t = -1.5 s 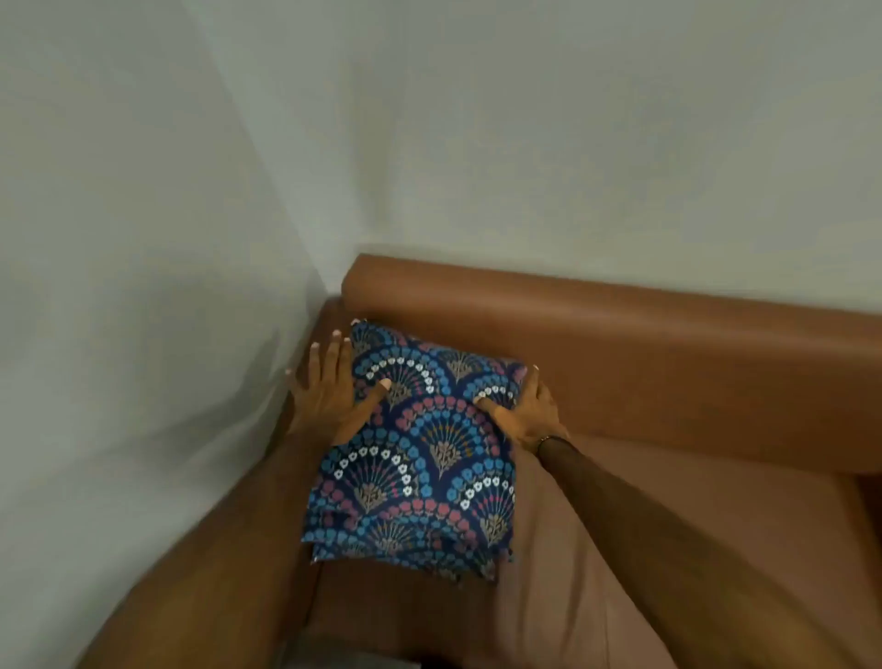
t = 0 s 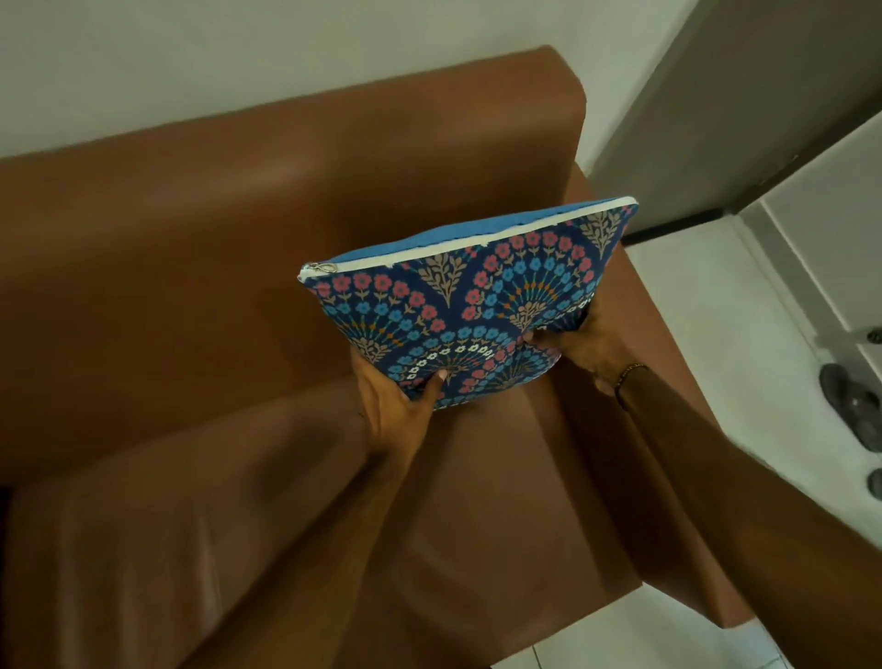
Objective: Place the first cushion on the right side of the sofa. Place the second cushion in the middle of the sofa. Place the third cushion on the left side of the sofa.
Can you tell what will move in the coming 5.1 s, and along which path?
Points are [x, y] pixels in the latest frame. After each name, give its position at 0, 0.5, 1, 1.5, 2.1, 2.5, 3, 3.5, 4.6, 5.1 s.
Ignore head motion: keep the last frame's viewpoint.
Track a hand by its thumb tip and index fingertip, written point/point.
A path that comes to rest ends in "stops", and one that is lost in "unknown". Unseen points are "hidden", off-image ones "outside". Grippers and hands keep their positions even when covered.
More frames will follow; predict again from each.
blue fan-patterned cushion: [475, 303] [498, 312] stops
blue fan-patterned cushion: hidden outside outside outside [129, 435] [165, 421] [195, 412] [195, 412] [195, 412] [162, 416]
blue fan-patterned cushion: hidden hidden hidden outside outside outside [70, 595] [55, 440] outside outside

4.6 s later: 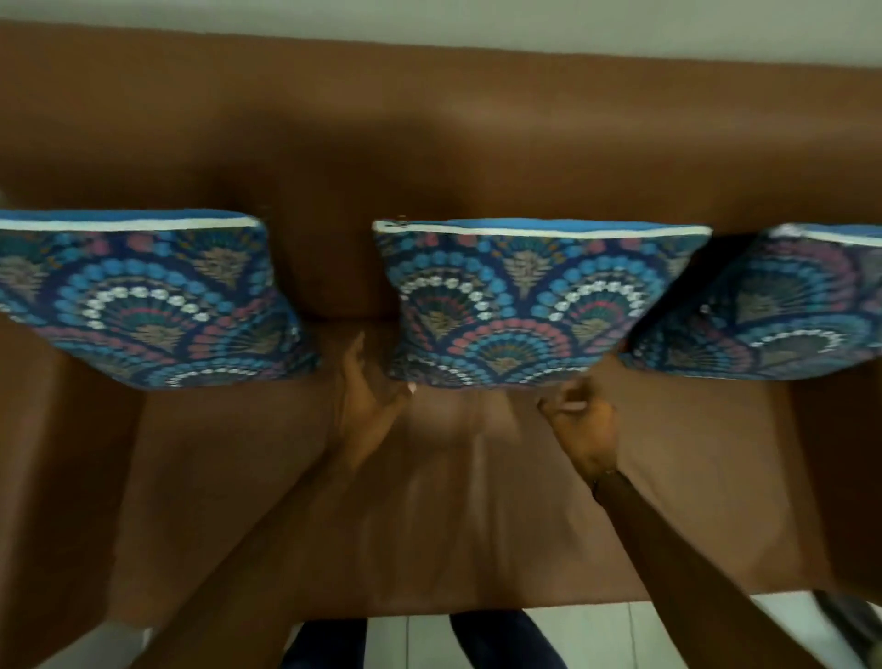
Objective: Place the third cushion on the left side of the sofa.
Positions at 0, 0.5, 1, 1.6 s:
blue fan-patterned cushion: [779, 306] [779, 306] [779, 306] [754, 287]
blue fan-patterned cushion: [524, 303] [500, 300] [479, 300] [479, 300]
left hand: [418, 385]/[361, 334] [463, 344]/[414, 307] [615, 402]/[569, 375] [772, 346]/[721, 289]
right hand: [548, 397]/[568, 389] [567, 357]/[613, 303] [693, 395]/[710, 382] [860, 339]/outside

